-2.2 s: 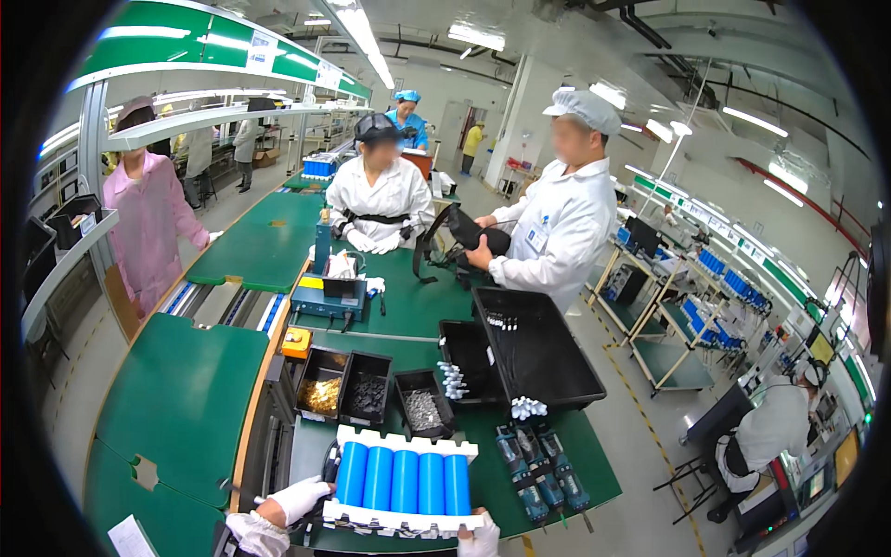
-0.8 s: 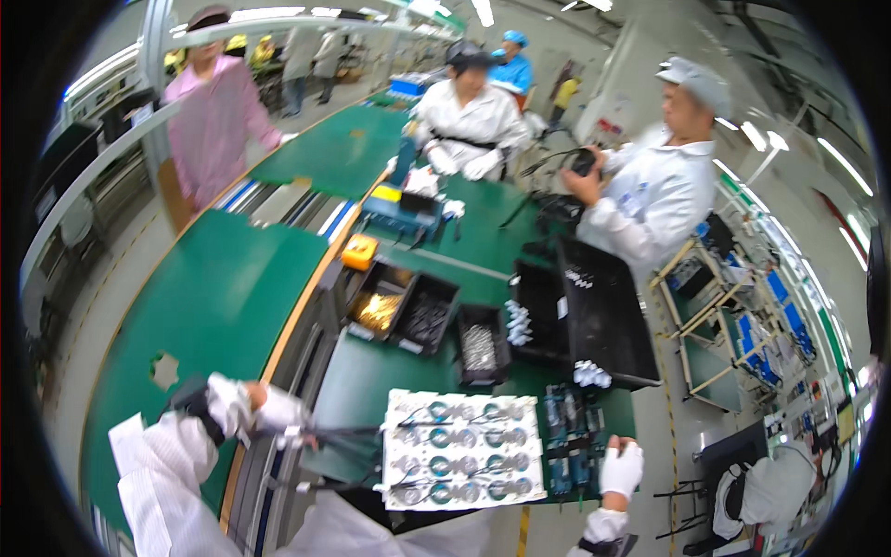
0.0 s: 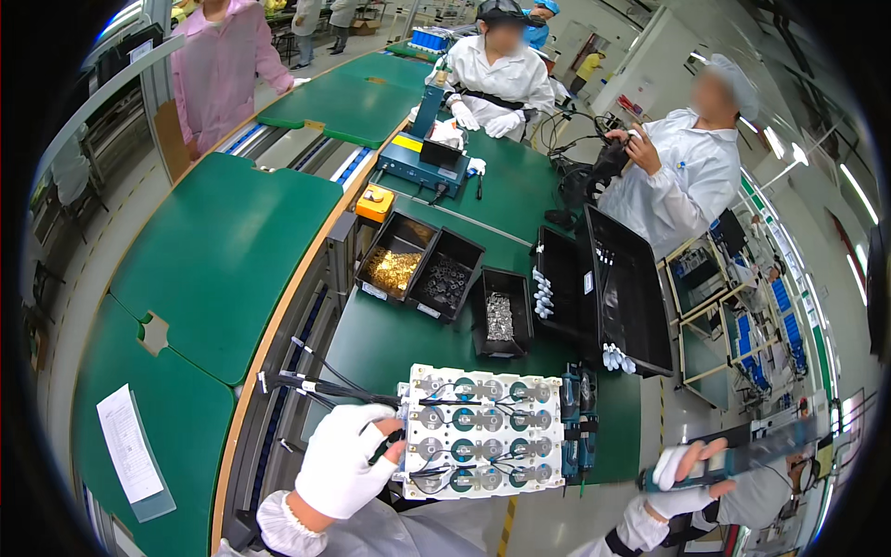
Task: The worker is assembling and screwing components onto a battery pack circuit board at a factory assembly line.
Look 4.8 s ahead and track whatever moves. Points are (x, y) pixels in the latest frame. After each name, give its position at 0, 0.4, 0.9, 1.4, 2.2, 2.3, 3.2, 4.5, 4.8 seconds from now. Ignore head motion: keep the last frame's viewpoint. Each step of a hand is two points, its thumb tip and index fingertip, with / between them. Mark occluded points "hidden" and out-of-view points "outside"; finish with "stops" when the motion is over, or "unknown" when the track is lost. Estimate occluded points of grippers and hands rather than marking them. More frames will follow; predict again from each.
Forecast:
teal and black electric screwdriver: (731, 455) (602, 324) (562, 301) (540, 281) (611, 399) (599, 415) (629, 510) (636, 416) (621, 437)
left hand: (398, 449)/(396, 425) (414, 395)/(410, 369) (417, 394)/(433, 362) (401, 391)/(429, 359) (399, 439)/(427, 417) (400, 447)/(418, 439) (404, 454)/(404, 446) (369, 471)/(366, 460) (402, 490)/(401, 469)
right hand: (730, 480)/(705, 450) (575, 412)/(492, 311) (516, 386)/(455, 312) (504, 368)/(445, 300) (555, 489)/(461, 382) (540, 501)/(455, 401) outside/(444, 484) (620, 442)/(631, 429) (554, 476)/(545, 448)

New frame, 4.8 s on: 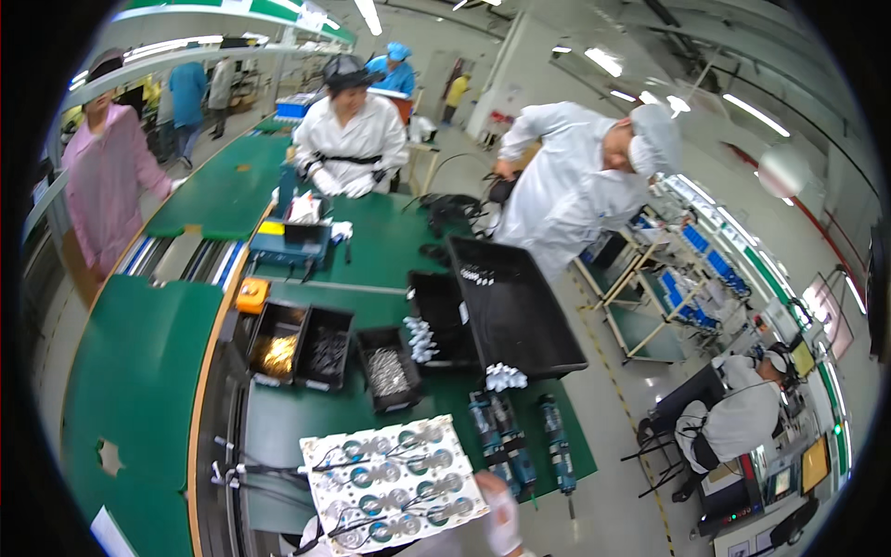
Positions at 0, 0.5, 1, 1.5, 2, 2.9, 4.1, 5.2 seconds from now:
battery pack with blue cells and white holder: (394, 483) (388, 470) stops
left hand: (358, 551)/(349, 533) (341, 520)/(334, 506) (247, 414)/(252, 415) (326, 363)/(323, 361) (326, 360)/(331, 358) (269, 368)/(265, 365) (284, 362)/(284, 360) (300, 464)/(305, 452)
right hand: (493, 505)/(480, 480) (432, 511)/(442, 490) (456, 512)/(465, 506) (304, 514)/(317, 515) (312, 519)/(317, 520) (319, 522)/(320, 515) (313, 512)/(306, 495) (359, 515)/(351, 502)

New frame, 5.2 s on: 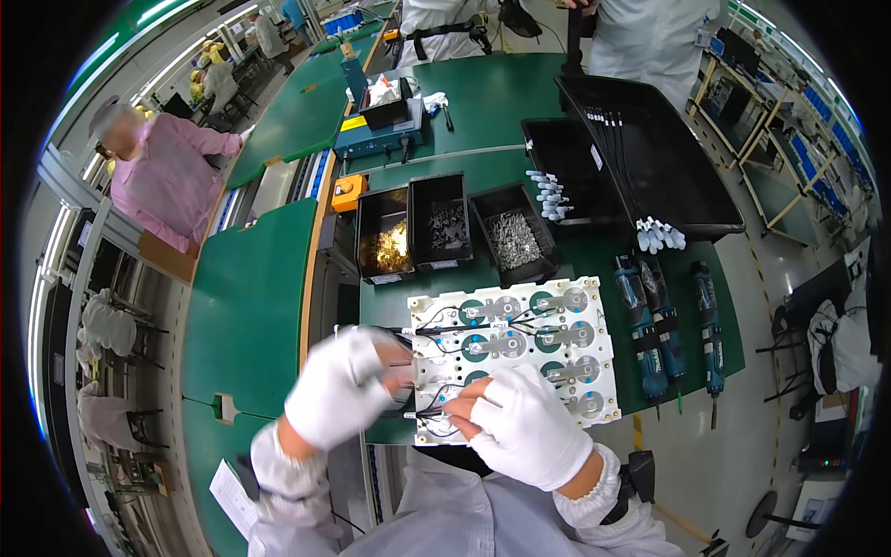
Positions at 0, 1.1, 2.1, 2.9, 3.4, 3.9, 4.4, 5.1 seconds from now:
left hand: (400, 369)/(404, 353) (405, 392)/(396, 385) (403, 373)/(395, 383) (414, 310)/(408, 310) (406, 299)/(404, 306) (374, 217)/(370, 215) (409, 226)/(409, 228) (395, 238)/(398, 235)
right hand: (469, 426)/(459, 410) (457, 414)/(469, 395) (436, 443)/(445, 441) (474, 332)/(475, 320) (442, 376)/(449, 371) (448, 442)/(447, 435) (445, 434)/(440, 422) (419, 432)/(415, 423)

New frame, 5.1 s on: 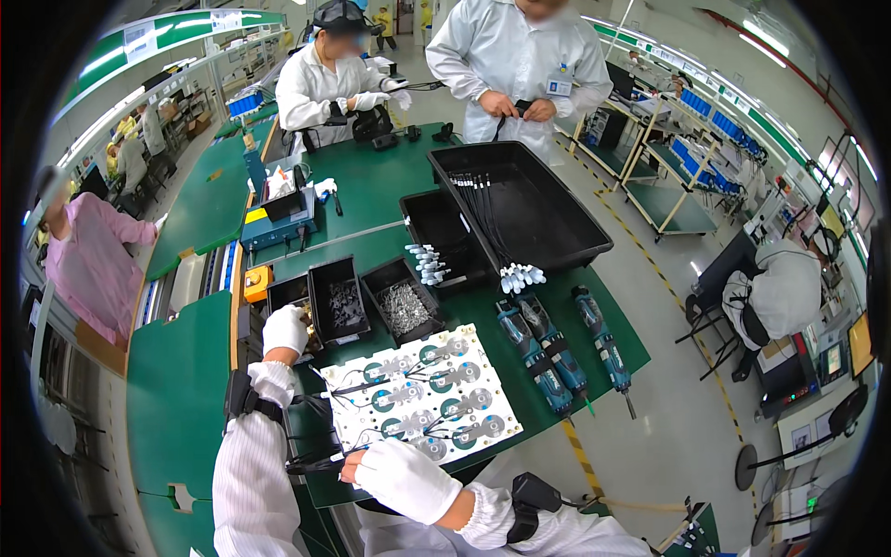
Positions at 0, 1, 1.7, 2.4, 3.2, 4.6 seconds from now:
left hand: (301, 323)/(303, 320) (315, 459)/(315, 452) (345, 468)/(344, 461) (358, 482)/(359, 470) (360, 483)/(369, 482) (364, 493)/(367, 480)
right hand: (355, 482)/(349, 473) (365, 472)/(361, 463) (353, 471)/(361, 473) (372, 479)/(365, 472) (375, 478)/(360, 473) (384, 486)/(373, 477)

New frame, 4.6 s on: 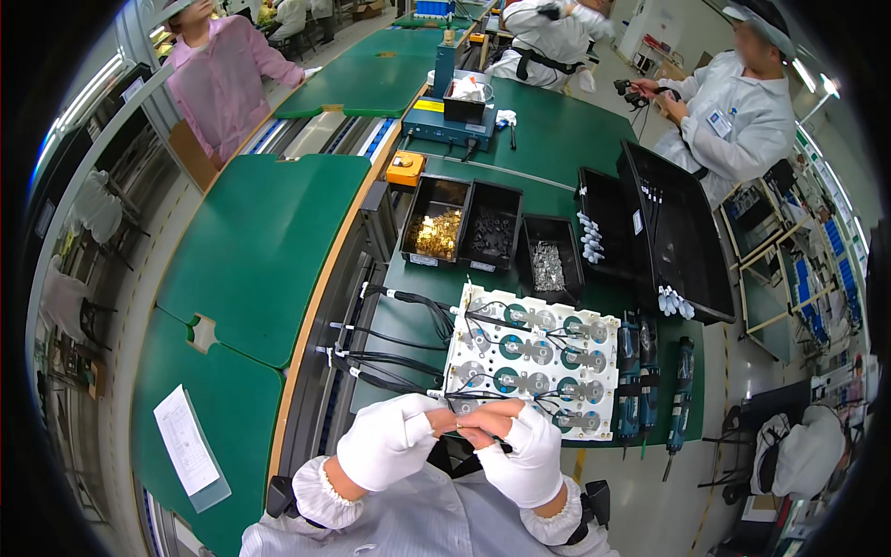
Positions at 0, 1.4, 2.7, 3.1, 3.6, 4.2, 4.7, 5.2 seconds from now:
left hand: (435, 427)/(453, 418) (420, 381)/(430, 373) (422, 360)/(417, 353) (418, 351)/(419, 345) (435, 359)/(436, 351) (431, 360)/(436, 353) (432, 392)/(436, 392) (429, 402)/(438, 400)
right hand: (466, 432)/(467, 419) (455, 398)/(462, 397) (450, 362)/(455, 357) (444, 367)/(453, 356) (448, 360)/(454, 356) (449, 369)/(461, 353) (463, 419)/(457, 399) (457, 423)/(450, 404)

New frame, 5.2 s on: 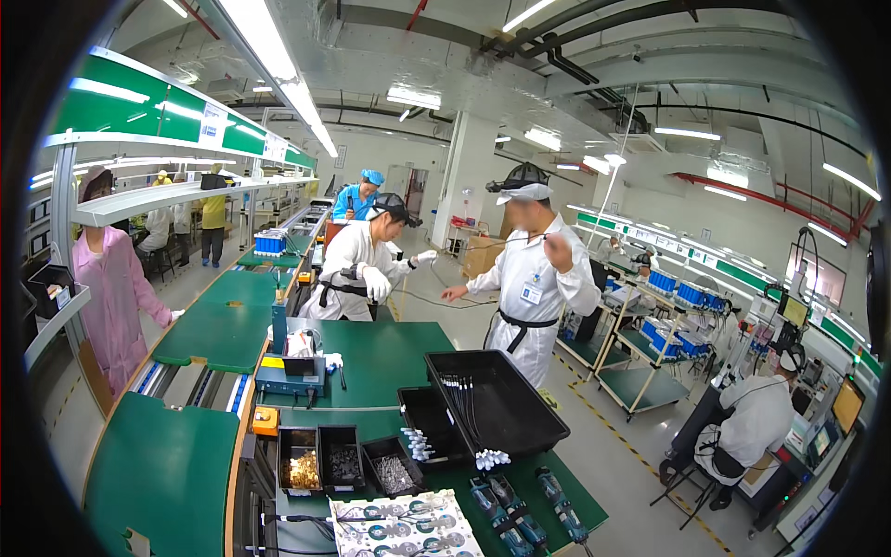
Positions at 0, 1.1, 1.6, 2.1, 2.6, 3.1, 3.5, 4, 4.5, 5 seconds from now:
left hand: outside outside/(326, 546) (346, 550)/(342, 546) (349, 556)/(341, 554) outside (306, 543)/(303, 546) (318, 507)/(318, 504) (327, 536)/(326, 532) (326, 555)/(324, 552) (325, 556)/(323, 553)
right hand: outside (380, 549)/(380, 544) (366, 537)/(364, 530) (356, 547)/(351, 538) (351, 552)/(345, 546) outside outside/(355, 555) outside/(358, 556) outside/(354, 551) outside

